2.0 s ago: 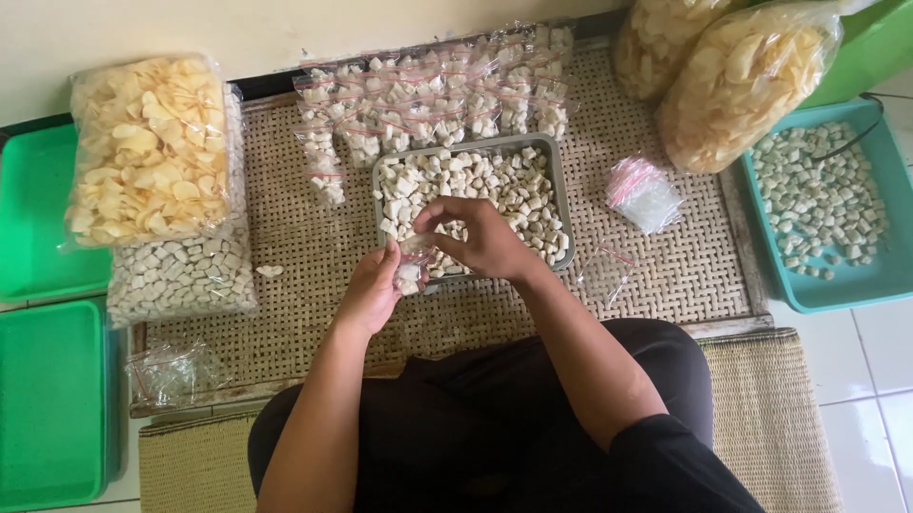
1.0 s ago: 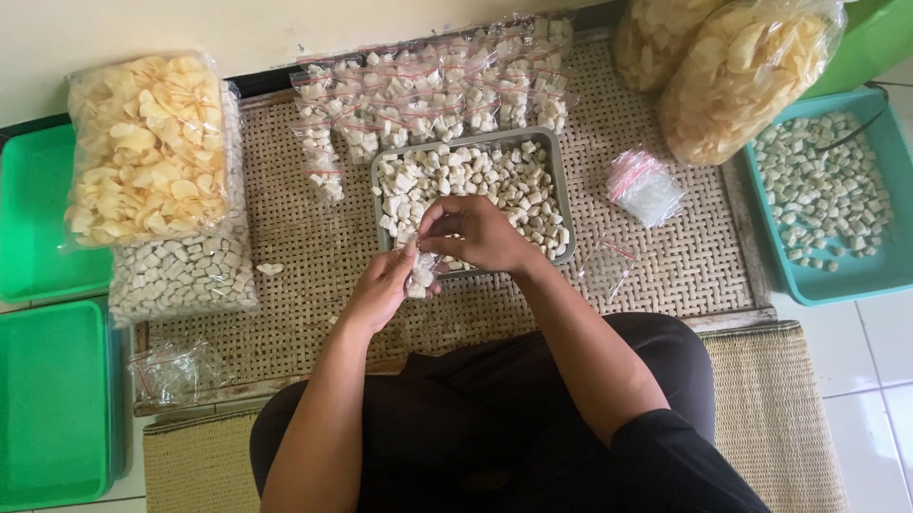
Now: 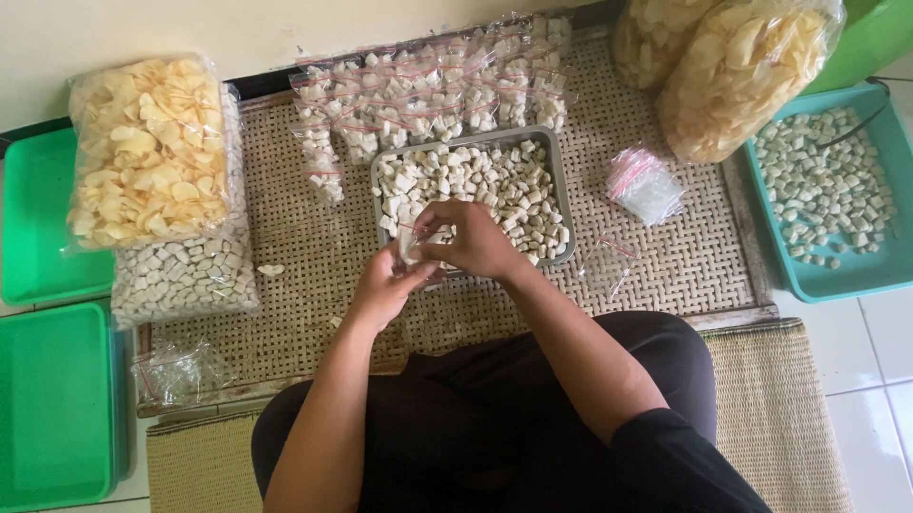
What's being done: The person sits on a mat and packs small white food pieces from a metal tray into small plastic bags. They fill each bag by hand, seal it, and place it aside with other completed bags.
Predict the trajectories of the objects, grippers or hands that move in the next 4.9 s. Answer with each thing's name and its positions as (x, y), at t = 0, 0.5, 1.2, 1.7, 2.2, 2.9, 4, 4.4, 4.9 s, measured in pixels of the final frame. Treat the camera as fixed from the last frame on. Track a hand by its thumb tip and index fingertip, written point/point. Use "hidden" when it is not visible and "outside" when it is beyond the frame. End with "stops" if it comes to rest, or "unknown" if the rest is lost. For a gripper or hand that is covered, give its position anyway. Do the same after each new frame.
small zip bag of white food pieces: (414, 251) (418, 248) (418, 262) (410, 258) (405, 251) (423, 280) (426, 275) (414, 266) (417, 262)
left hand: (444, 268)/(436, 249) (431, 257)/(442, 255) (446, 263)/(442, 257) (433, 263)/(431, 259) (441, 262)/(415, 237) (409, 247)/(420, 249) (435, 260)/(444, 257) (439, 281)/(426, 254) (433, 265)/(424, 239)
right hand: (419, 256)/(413, 236) (412, 240)/(418, 234) (413, 250)/(418, 247) (414, 253)/(412, 253) (415, 255)/(410, 244) (423, 269)/(413, 262) (425, 271)/(411, 259) (425, 271)/(416, 258) (431, 252)/(423, 251)

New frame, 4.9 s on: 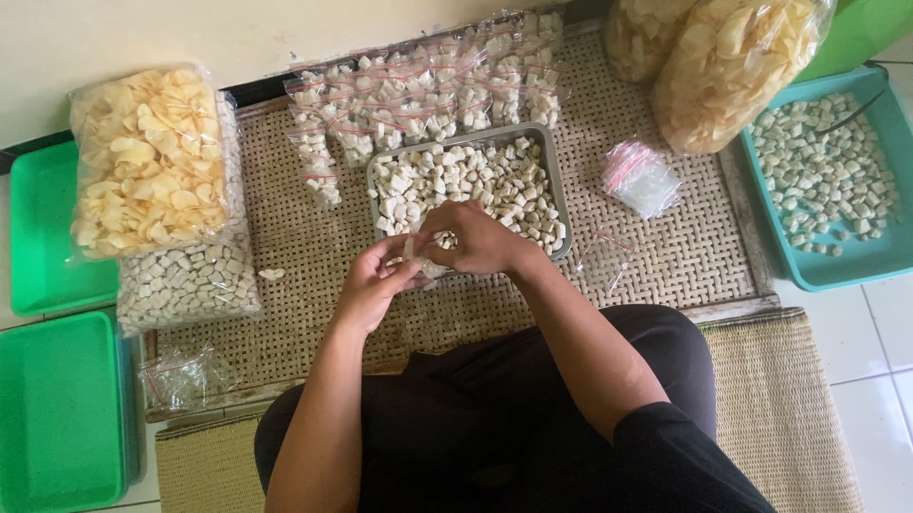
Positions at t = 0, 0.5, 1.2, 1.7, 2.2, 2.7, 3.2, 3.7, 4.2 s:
small zip bag of white food pieces: (411, 261) (425, 265) (430, 277) (413, 265) (390, 259) (412, 271) (409, 278) (413, 278) (421, 287)
left hand: (428, 263)/(419, 238) (430, 268)/(423, 246) (419, 258)/(438, 256) (379, 233)/(435, 249) (350, 227)/(411, 228) (386, 235)/(438, 246) (384, 236)/(440, 247) (428, 268)/(440, 258) (445, 278)/(457, 263)
right hand: (424, 250)/(416, 250) (412, 254)/(404, 251) (418, 242)/(416, 249) (546, 163)/(546, 150) (516, 210)/(509, 204) (421, 238)/(417, 233) (412, 263)/(411, 261) (416, 252)/(415, 244) (424, 256)/(423, 255)

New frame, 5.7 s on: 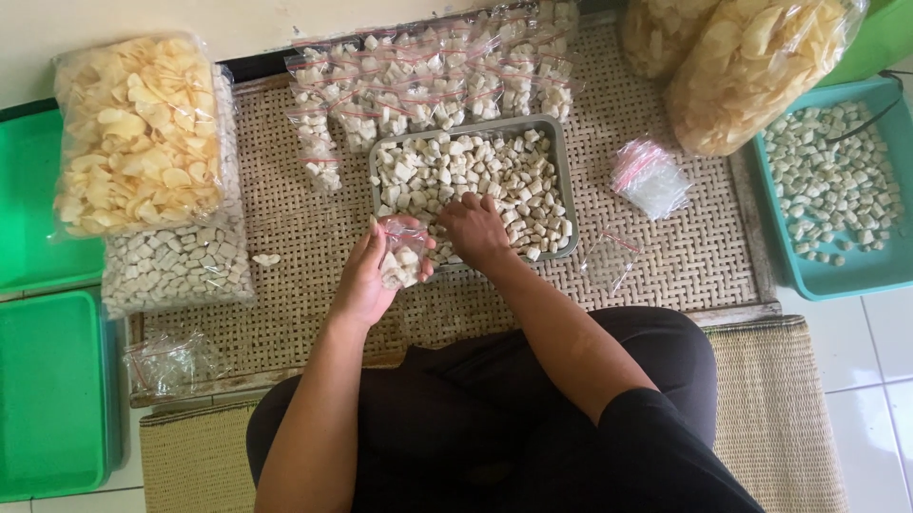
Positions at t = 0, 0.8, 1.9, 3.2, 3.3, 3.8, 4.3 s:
left hand: (374, 224)/(419, 225) (374, 223)/(411, 225) (438, 264)/(438, 251) (359, 231)/(416, 230) (365, 231)/(418, 233) (376, 237)/(413, 243) (421, 271)/(426, 258)
right hand: (450, 229)/(446, 226) (411, 218)/(397, 199) (405, 242)/(400, 244) (425, 206)/(425, 203) (412, 201)/(407, 193) (399, 264)/(394, 253) (417, 252)/(410, 253)

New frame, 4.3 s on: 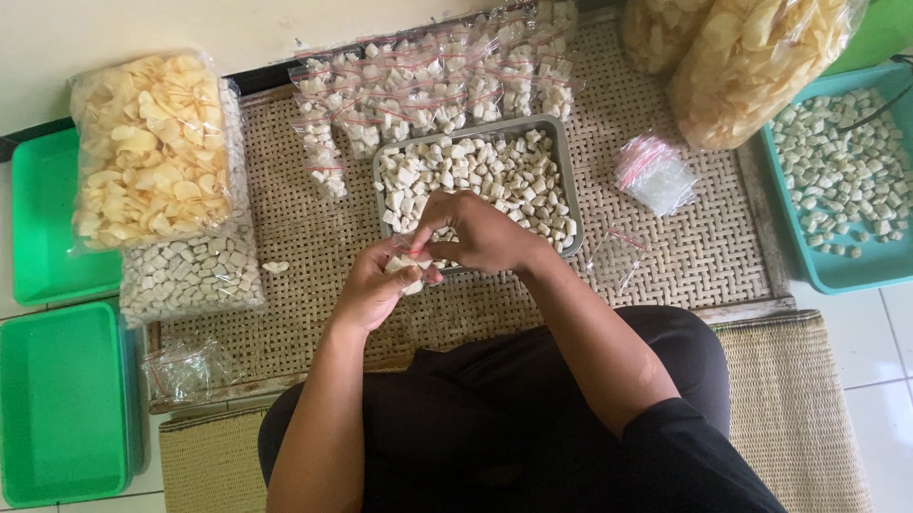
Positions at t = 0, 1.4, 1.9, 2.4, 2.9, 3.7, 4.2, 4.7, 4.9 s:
small zip bag of white food pieces: (408, 271) (374, 251) (380, 251) (391, 256) (395, 265) (384, 251) (386, 251) (397, 256) (400, 264)
small white food piece: hidden hidden hidden hidden hidden hidden hidden (419, 204) (398, 236)
left hand: (423, 272)/(428, 259) (391, 238)/(392, 226) (339, 221)/(397, 219) (363, 223)/(412, 231) (374, 225)/(415, 247) (403, 243)/(399, 221) (380, 228)/(400, 220) (372, 222)/(413, 235) (384, 230)/(417, 248)
right hand: (418, 253)/(411, 255) (446, 224)/(429, 219) (446, 233)/(445, 239) (412, 206)/(404, 194) (398, 259)/(396, 246) (452, 221)/(442, 217) (451, 224)/(443, 215) (416, 218)/(422, 191) (405, 248)/(404, 240)

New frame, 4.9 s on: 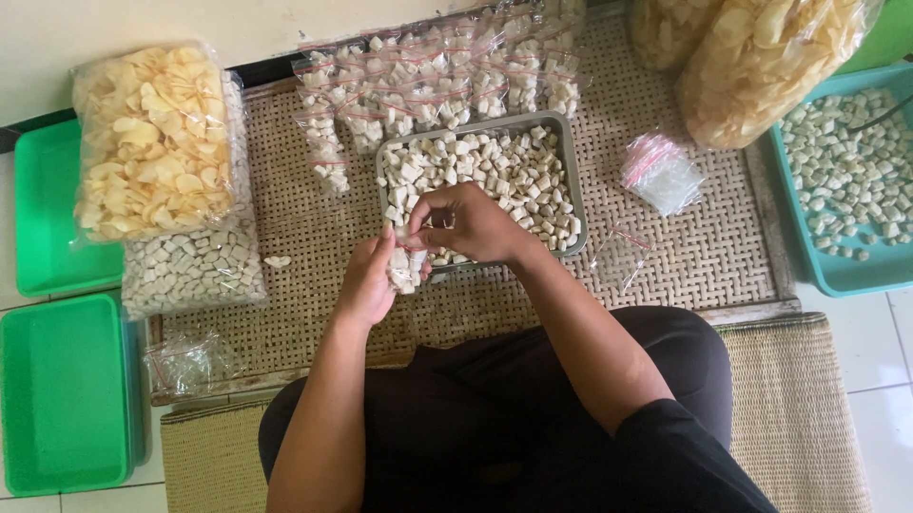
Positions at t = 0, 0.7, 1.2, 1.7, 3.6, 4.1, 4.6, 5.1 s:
small zip bag of white food pieces: (405, 262) (405, 262) (410, 257) (402, 247) (638, 25) (594, 22) (572, 28) (572, 28)
left hand: (389, 227)/(422, 246) (385, 225)/(425, 236) (427, 234)/(433, 238) (404, 226)/(406, 223) (447, 249)/(451, 260) unknown
right hand: (410, 246)/(409, 238) (403, 253)/(402, 243) (413, 230)/(414, 221) (420, 228)/(425, 226) (633, 26)/(646, 1) (593, 31)/(588, 21) (610, 63)/(640, 32) (654, 217)/(654, 211)

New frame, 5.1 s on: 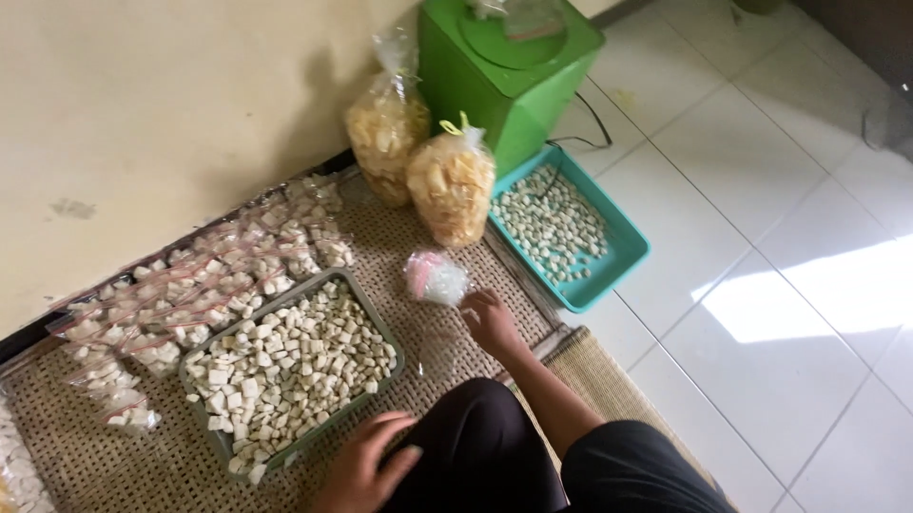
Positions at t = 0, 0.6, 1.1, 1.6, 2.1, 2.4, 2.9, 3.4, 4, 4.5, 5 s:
empty clear zip bag: hidden hidden hidden (460, 288) (444, 330) (336, 479) (292, 439) (272, 444) (257, 462) (273, 506) (300, 485)
left hand: (414, 449)/(414, 420) (514, 467)/(510, 427) (513, 470)/(509, 429) (514, 475)/(508, 433) (426, 443)/(442, 413) (288, 465)/(314, 466) (270, 450)/(274, 447) (265, 433)/(269, 433) (251, 443)/(262, 441) (288, 454)/(296, 457) (300, 483)/(311, 474)
right hand: (460, 311)/(459, 306) (457, 288)/(454, 281) (472, 266)/(464, 286) (478, 277)/(482, 276) (482, 321)/(457, 313) (359, 462)/(364, 467) (290, 418)/(291, 402) (269, 442)/(269, 433) (259, 484)/(261, 480) (272, 481)/(264, 478) (317, 498)/(293, 502)

